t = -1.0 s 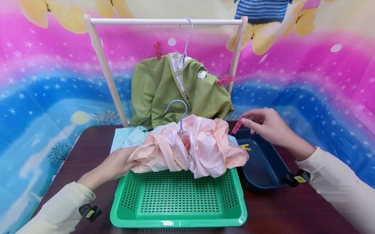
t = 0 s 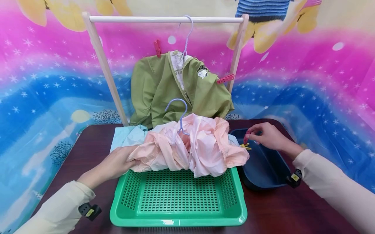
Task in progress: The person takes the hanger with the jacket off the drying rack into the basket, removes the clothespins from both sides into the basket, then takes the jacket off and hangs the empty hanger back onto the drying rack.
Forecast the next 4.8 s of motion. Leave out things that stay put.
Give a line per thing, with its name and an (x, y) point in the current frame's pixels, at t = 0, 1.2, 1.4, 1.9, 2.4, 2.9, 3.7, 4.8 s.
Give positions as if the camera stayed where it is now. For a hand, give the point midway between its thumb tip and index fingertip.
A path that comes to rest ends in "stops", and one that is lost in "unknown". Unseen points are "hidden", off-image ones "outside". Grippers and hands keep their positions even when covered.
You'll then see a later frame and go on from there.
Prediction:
pink and light blue jacket: (187, 147) (186, 148) (187, 148) (187, 148) (187, 148) (187, 148) (187, 148) (178, 148)
red clothespin: (247, 138) (246, 146) (246, 146) (249, 149) (251, 151) (251, 152) hidden hidden
left hand: (144, 157) (144, 158) (144, 158) (144, 157) (144, 157) (144, 158) (139, 162) (140, 164)
right hand: (248, 136) (245, 148) (246, 147) (250, 149) (255, 155) (254, 158) (249, 149) (209, 144)

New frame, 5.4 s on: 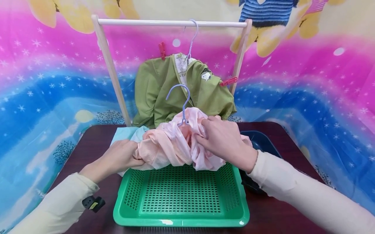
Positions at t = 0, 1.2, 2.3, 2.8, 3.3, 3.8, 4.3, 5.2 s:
pink and light blue jacket: (179, 144) (182, 133) (180, 135) (180, 143) (181, 148) (181, 149) stops
lavender wire hanger: (184, 122) (168, 113) (165, 104) (173, 112) (178, 118) (177, 119) (179, 121) (188, 128)
left hand: (139, 161) (126, 158) (128, 153) (132, 158) (134, 160) (133, 160) (135, 161) (136, 157)
right hand: (204, 135) (240, 120) (214, 142) (199, 165) (193, 183) (207, 168) (221, 132) (221, 150)

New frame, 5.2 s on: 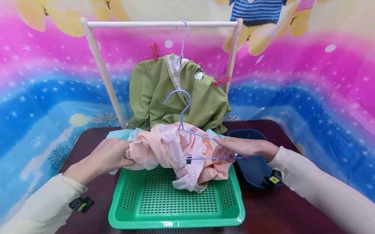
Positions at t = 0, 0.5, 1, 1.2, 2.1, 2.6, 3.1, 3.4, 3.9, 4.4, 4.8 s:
pink and light blue jacket: (176, 152) (179, 145) (178, 147) (179, 147) (177, 146) (174, 147) (176, 147) (180, 152) (182, 158) (183, 162) (183, 162)
lavender wire hanger: (182, 129) (188, 114) (180, 118) (177, 119) (191, 115) (205, 116) (216, 100) (219, 90) (218, 85) (209, 89) (200, 90)
left hand: (130, 159) (141, 137) (159, 124) (167, 125) (129, 123) (114, 120) (121, 121) (145, 133) (184, 168) (191, 191) (195, 197)
right hand: (216, 150) (219, 143) (215, 146) (212, 149) (223, 146) (239, 148) (242, 140) (241, 134) (238, 129) (234, 130) (228, 127)

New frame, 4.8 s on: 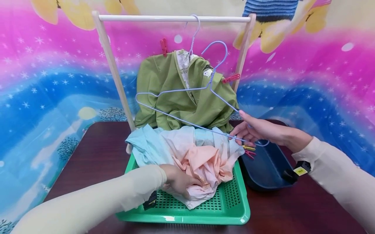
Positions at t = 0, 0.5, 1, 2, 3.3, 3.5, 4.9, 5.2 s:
lavender wire hanger: (209, 88) (202, 88) (192, 88) (169, 61) (154, 54) (153, 56) (156, 55) (156, 55)
left hand: (200, 195) (199, 195) (194, 188) (182, 176) (180, 173) (181, 172) (151, 131) (149, 130)
right hand: (236, 126) (230, 124) (222, 120) (201, 96) (182, 86) (180, 88) (219, 122) (228, 132)

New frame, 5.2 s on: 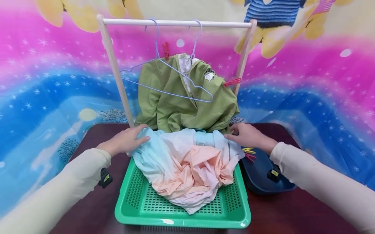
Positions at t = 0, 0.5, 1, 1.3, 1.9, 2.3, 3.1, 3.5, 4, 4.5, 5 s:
pink and light blue jacket: (187, 164) (188, 164) (188, 163) (187, 162) (188, 155) (187, 154) (190, 167) stops
left hand: (150, 132) (152, 138) (149, 139) (150, 136) (153, 117) (164, 117) (190, 182) (190, 179) (183, 143) (173, 134) (165, 144)
right hand: (228, 135) (225, 145) (224, 143) (227, 140) (225, 125) (220, 122) (199, 180) (202, 180) (215, 136) (216, 140) (210, 132)

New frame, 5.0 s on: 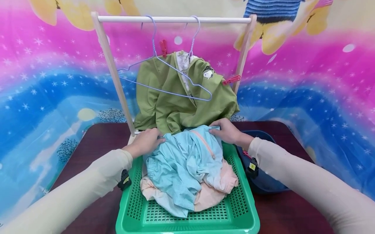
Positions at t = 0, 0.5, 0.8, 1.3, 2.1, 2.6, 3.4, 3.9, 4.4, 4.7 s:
pink and light blue jacket: (187, 169) (187, 163) (186, 159) (186, 185) (190, 189) (187, 189) (186, 186) stops
left hand: (164, 143) (161, 119) (161, 109) (177, 159) (192, 190) (182, 186) stops
right hand: (210, 131) (209, 120) (212, 118) (208, 154) (200, 186) (192, 182) (188, 180) unknown

